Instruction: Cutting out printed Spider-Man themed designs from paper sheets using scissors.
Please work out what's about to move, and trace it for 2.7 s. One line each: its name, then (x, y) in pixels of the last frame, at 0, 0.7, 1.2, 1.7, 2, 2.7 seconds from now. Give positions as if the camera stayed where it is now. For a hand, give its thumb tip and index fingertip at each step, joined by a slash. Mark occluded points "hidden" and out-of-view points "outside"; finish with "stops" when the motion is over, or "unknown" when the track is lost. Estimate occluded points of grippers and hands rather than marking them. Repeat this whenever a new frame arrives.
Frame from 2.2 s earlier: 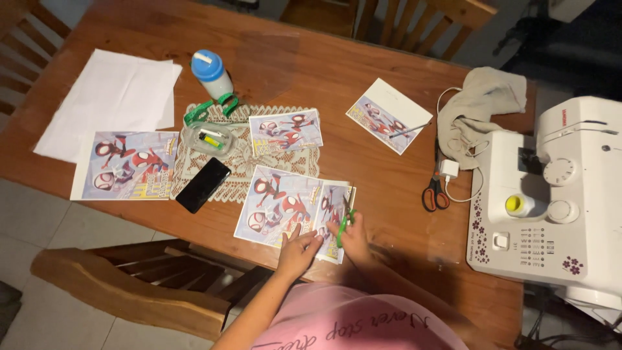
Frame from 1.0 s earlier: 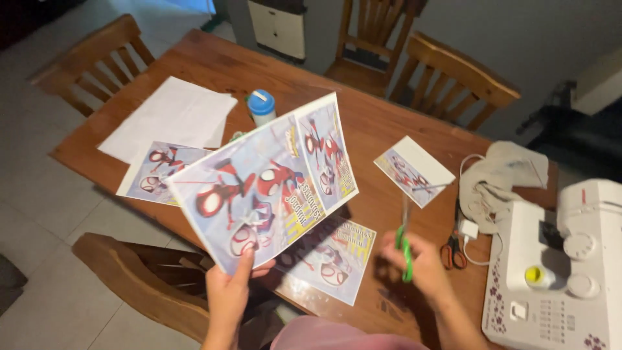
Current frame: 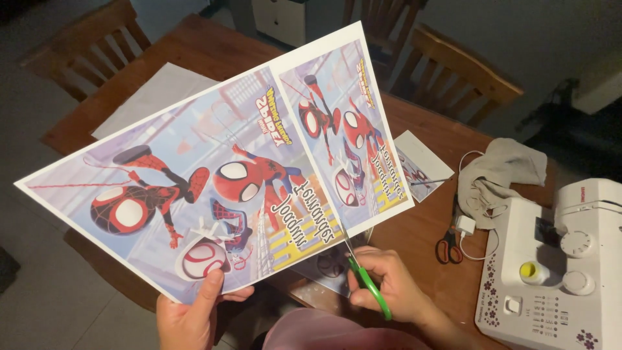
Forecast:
green-handled scissors: (356, 266) (355, 266) (356, 265) (361, 269) (366, 278) (364, 278)
large Spider-Man print sheet with blue back: (243, 175) (243, 178) (245, 177) (248, 180) (254, 188) (252, 187)
left hand: (219, 273)/(219, 256) (219, 274)/(215, 251) (222, 274)/(221, 256) (225, 277)/(223, 258) (229, 286)/(225, 265) (227, 285)/(225, 265)
right hand: (344, 295)/(356, 294) (346, 297)/(355, 292) (351, 296)/(357, 291) (350, 298)/(360, 293) (358, 308)/(364, 300) (353, 308)/(362, 300)

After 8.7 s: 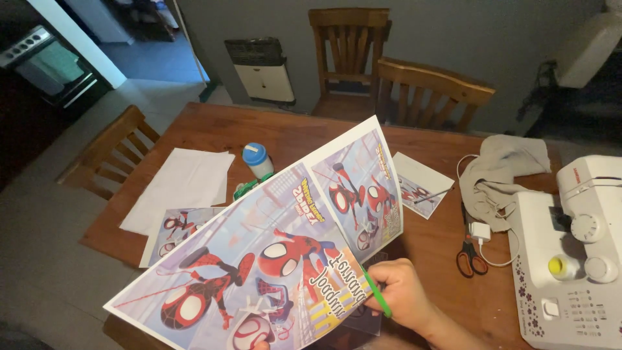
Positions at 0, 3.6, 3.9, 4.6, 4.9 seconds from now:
green-handled scissors: (372, 285) (378, 257) (351, 246) (367, 220) (378, 221)
large Spider-Man print sheet with blue back: hidden hidden (299, 264) (309, 275) (315, 265)
small Spider-Man print cutout: hidden hidden (376, 224) (369, 283) (369, 283)
right hand: (354, 293)/(378, 300) (349, 255)/(356, 259) (345, 254)/(361, 264) (346, 231)/(345, 217) (355, 232)/(374, 239)

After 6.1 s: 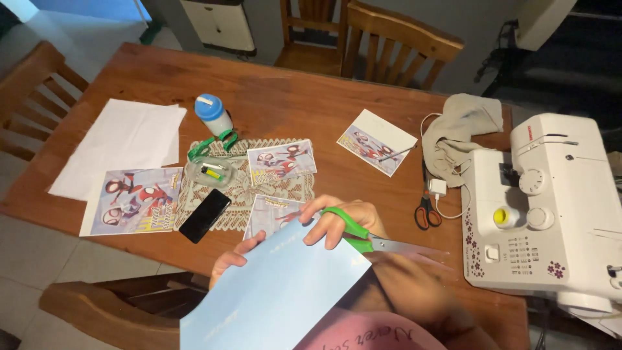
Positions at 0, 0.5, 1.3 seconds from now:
large Spider-Man print sheet with blue back: (277, 297) (276, 298) (251, 291)
left hand: (235, 276)/(245, 266) (234, 282)/(242, 273) (196, 301)/(204, 289)
right hand: (348, 242)/(333, 251) (338, 242)/(329, 258) (333, 245)/(329, 247)

